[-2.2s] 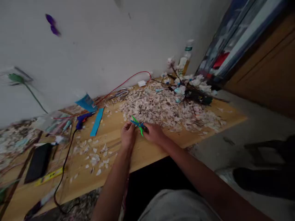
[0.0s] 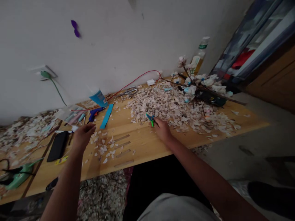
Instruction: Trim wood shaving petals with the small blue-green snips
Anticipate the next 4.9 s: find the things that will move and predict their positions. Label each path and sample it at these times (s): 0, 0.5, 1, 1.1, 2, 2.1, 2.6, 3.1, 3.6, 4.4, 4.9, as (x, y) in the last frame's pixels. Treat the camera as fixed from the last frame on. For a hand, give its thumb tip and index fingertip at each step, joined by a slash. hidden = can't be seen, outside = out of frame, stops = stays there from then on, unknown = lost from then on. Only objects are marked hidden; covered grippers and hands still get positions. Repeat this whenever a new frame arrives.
blue-green snips: (151, 119) (152, 119) (158, 146) (157, 174) (159, 158) (159, 159) (155, 132) (158, 112) (157, 115) (150, 116) (150, 118)
wood shaving petal: hidden hidden hidden hidden hidden hidden (144, 114) (149, 118) (150, 120) (142, 114) (142, 114)
left hand: (96, 128)/(94, 126) (96, 149)/(97, 143) unknown
right hand: (153, 123)/(149, 122) (153, 124)/(150, 124) (154, 149)/(152, 149) (154, 178)/(152, 175) (160, 162)/(156, 156) (160, 161)/(156, 155) (157, 140)/(157, 134) (153, 116)/(154, 114) (153, 118)/(154, 118) (152, 124)/(152, 119) (152, 124)/(151, 121)

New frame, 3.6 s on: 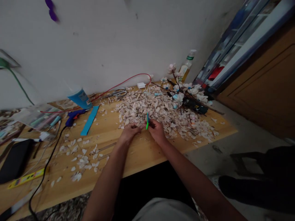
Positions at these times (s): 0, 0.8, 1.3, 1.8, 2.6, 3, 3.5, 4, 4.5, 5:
blue-green snips: (148, 122) (141, 122) stops
wood shaving petal: (141, 127) (133, 120) stops
left hand: (144, 127)/(141, 127) (132, 119)/(128, 118) (136, 120)/(133, 120) (135, 120)/(132, 120) (135, 120)/(134, 121) (137, 121)/(135, 121) (135, 120)/(132, 119) (136, 121)/(133, 119) stops
right hand: (144, 125)/(145, 124) (143, 130)/(143, 125) stops

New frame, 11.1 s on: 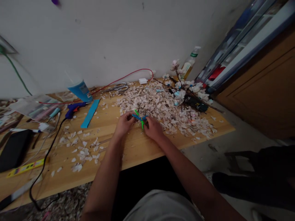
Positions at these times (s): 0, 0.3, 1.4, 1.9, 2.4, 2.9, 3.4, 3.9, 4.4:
blue-green snips: (141, 120) (141, 119) (141, 119) (141, 119) (144, 117) (140, 121) (140, 120) (144, 116) (150, 114)
left hand: (136, 118)/(137, 116) (136, 117)/(136, 116) (138, 117)/(137, 117) (136, 117)/(137, 119) (135, 115)/(134, 117) (135, 118)/(135, 121) (135, 118)/(136, 119) (134, 115)/(134, 118) (127, 113)/(130, 116)

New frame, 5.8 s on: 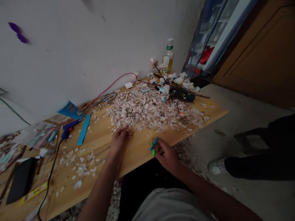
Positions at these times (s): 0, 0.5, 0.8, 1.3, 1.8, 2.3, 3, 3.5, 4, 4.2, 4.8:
blue-green snips: (153, 146) (140, 130) (136, 135) (127, 128) (130, 124) (126, 129) (126, 128) stops
left hand: (128, 128)/(128, 128) (197, 209)/(201, 186) (145, 172)/(150, 177) (123, 128)/(124, 129) (117, 127)/(115, 125) (111, 126)/(112, 126) (120, 128)/(120, 128) stops
right hand: (154, 146)/(151, 139) (146, 130)/(139, 127) (143, 134)/(135, 131) (129, 130)/(123, 125) (131, 131)/(130, 125) (129, 135)/(127, 126) (130, 133)/(128, 128) (131, 133)/(129, 129) stops

